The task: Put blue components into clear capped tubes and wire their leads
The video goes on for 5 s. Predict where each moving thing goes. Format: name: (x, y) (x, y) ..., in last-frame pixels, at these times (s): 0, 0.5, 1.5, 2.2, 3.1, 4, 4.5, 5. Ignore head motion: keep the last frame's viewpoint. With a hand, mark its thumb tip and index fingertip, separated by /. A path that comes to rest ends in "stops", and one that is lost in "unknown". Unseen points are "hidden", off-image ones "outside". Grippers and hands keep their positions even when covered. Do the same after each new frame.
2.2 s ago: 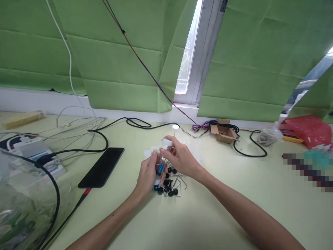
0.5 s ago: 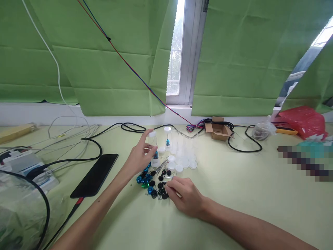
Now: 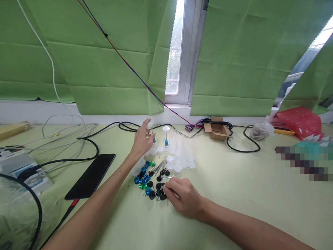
clear capped tube with blue component: (152, 136) (156, 137) (158, 138) stops
left hand: (155, 133)/(151, 120) (159, 135)/(158, 125) (159, 133)/(161, 128) (160, 133)/(162, 128) (162, 135)/(165, 127) (156, 158)/(158, 160) (163, 179)/(166, 173) (164, 180)/(167, 183)
right hand: (167, 189)/(166, 196) (166, 188)/(167, 197) (166, 190)/(167, 199) (166, 189)/(166, 197) (165, 190)/(167, 198) (168, 185)/(169, 194) (174, 174)/(169, 170) (174, 176)/(165, 172)

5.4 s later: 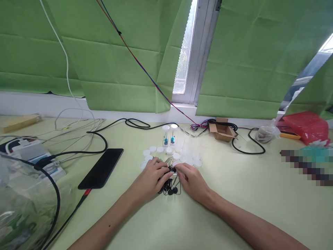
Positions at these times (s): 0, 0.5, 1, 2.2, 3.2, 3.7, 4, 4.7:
left hand: (171, 173)/(172, 178) (165, 167)/(168, 171) (165, 168)/(167, 172) (158, 163)/(157, 162) (155, 158)/(157, 160) (154, 152)/(154, 152) (157, 152)/(155, 154) (156, 153)/(158, 153)
right hand: (180, 172)/(172, 169) (180, 172)/(172, 167) (186, 163)/(179, 156) (185, 143)/(182, 141) (174, 145)/(172, 143) (164, 164)/(160, 166) (162, 168)/(159, 171) (165, 167)/(165, 173)

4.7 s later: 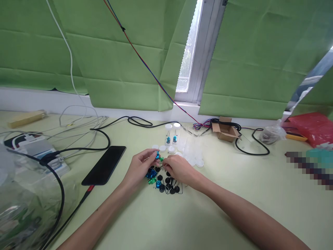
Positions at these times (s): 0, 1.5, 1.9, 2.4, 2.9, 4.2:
blue metal component: (158, 156) (158, 157) (157, 156) (160, 159) (161, 160) (162, 162)
left hand: (159, 152)/(160, 152) (160, 153)/(161, 152) (164, 157)/(162, 153) (164, 161)/(164, 158) (164, 160)/(164, 159) (165, 164)/(167, 161)
right hand: (167, 166)/(167, 172) (168, 165)/(167, 170) (168, 159)/(168, 163) (169, 148)/(172, 152) stops

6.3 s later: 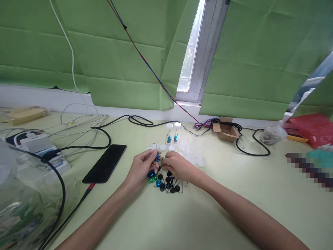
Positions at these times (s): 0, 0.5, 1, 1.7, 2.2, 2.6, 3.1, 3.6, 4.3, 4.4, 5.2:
blue metal component: (157, 158) (157, 158) (158, 159) (157, 159) (160, 162) stops
left hand: (160, 151)/(161, 154) (160, 151)/(162, 156) (161, 151)/(162, 156) (160, 150)/(161, 156) (163, 154)/(165, 158) stops
right hand: (164, 166)/(164, 171) (162, 168)/(160, 172) (163, 168)/(161, 172) (165, 160)/(165, 164) (163, 155)/(163, 158) (162, 156)/(162, 159) (162, 156)/(161, 159) (162, 156)/(162, 158) (165, 151)/(165, 155) (166, 150)/(166, 154) (177, 163)/(176, 167)

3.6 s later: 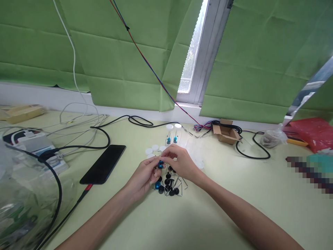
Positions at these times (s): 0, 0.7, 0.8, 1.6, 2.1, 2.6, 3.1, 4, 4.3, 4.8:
right hand: (161, 158)/(161, 160) (165, 152)/(165, 157) (166, 151)/(166, 156) (177, 165)/(176, 169) (185, 170)/(182, 177) (181, 170)/(179, 178) (180, 173)/(177, 177) (183, 172)/(177, 177) (177, 168)/(176, 171) (170, 162)/(169, 166)

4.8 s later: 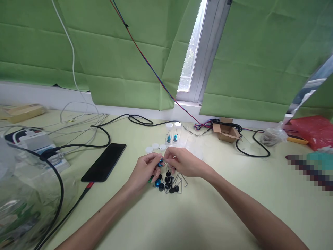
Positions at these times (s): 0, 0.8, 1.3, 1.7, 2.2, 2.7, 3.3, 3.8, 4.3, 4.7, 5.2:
small silver hex key: (166, 162) (166, 162) (166, 161) (165, 160) hidden hidden (164, 157) stops
right hand: (170, 160)/(169, 164) (171, 161)/(170, 165) (169, 161)/(168, 165) (166, 159)/(166, 159) (159, 158)/(161, 160) (161, 156)/(160, 161) (162, 154)/(162, 158) (166, 152)/(169, 160) (168, 151)/(168, 159) (168, 151)/(168, 159) (167, 152)/(172, 162)

